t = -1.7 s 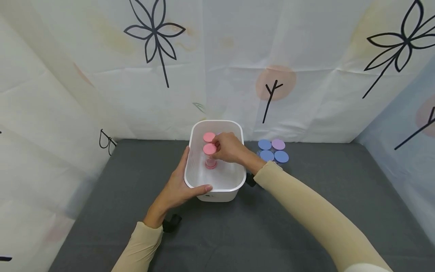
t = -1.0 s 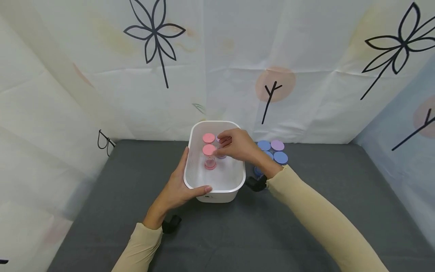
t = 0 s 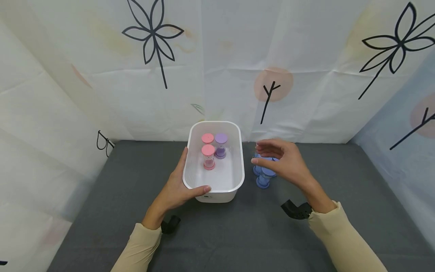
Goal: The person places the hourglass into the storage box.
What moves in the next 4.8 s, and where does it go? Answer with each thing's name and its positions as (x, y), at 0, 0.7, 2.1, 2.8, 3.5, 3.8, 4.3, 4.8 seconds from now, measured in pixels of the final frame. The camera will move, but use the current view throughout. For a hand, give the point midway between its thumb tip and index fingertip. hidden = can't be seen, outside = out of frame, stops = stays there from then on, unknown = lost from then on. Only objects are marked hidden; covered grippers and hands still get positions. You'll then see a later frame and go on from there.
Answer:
blue hourglass: (266, 178) (266, 178) (266, 175) (270, 167) (258, 146) (247, 145) (233, 148) (228, 149)
right hand: (255, 153) (275, 166) (268, 172) (273, 163) (261, 140) (248, 139) (233, 140) (227, 142)

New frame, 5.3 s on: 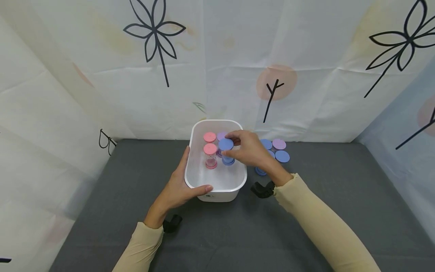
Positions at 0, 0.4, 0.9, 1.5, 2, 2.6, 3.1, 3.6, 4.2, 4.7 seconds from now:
right hand: (223, 146) (223, 149) (221, 153) (221, 154) (220, 151) (227, 149) (255, 148) (283, 152) (284, 157) (281, 158)

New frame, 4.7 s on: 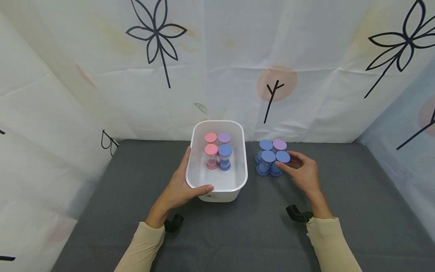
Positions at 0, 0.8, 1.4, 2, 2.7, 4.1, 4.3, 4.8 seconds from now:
blue hourglass: (279, 164) (282, 162) (286, 154) (282, 148) (259, 148) (214, 162) (214, 162) (209, 165)
right hand: (282, 158) (285, 156) (290, 149) (286, 143) (263, 143) (211, 157) (209, 158) (204, 161)

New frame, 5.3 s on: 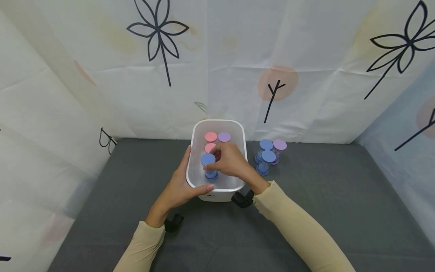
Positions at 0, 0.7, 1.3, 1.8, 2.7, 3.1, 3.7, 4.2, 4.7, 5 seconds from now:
right hand: (205, 163) (206, 167) (211, 157) (259, 151) (271, 157) (267, 157) (267, 157) (267, 157) (272, 154) (276, 152)

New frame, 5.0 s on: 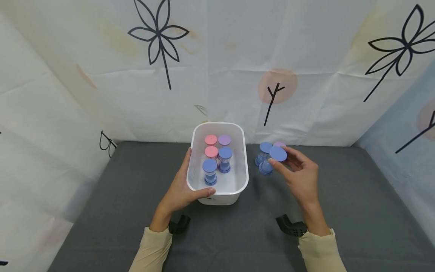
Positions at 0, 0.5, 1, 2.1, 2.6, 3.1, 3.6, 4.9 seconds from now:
blue hourglass: (272, 161) (276, 159) (273, 158) (232, 157) (226, 166) (225, 171) stops
right hand: (276, 154) (281, 154) (278, 153) (231, 152) (222, 163) (221, 168) (223, 170) (226, 163)

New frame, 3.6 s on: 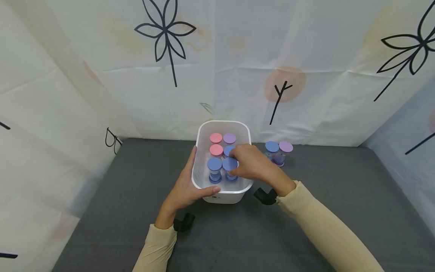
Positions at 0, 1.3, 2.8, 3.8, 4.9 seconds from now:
purple hourglass: (282, 153) (282, 153) (282, 153) (284, 154) (293, 151)
right hand: (229, 169) (231, 162) (289, 142) (285, 147) (294, 144)

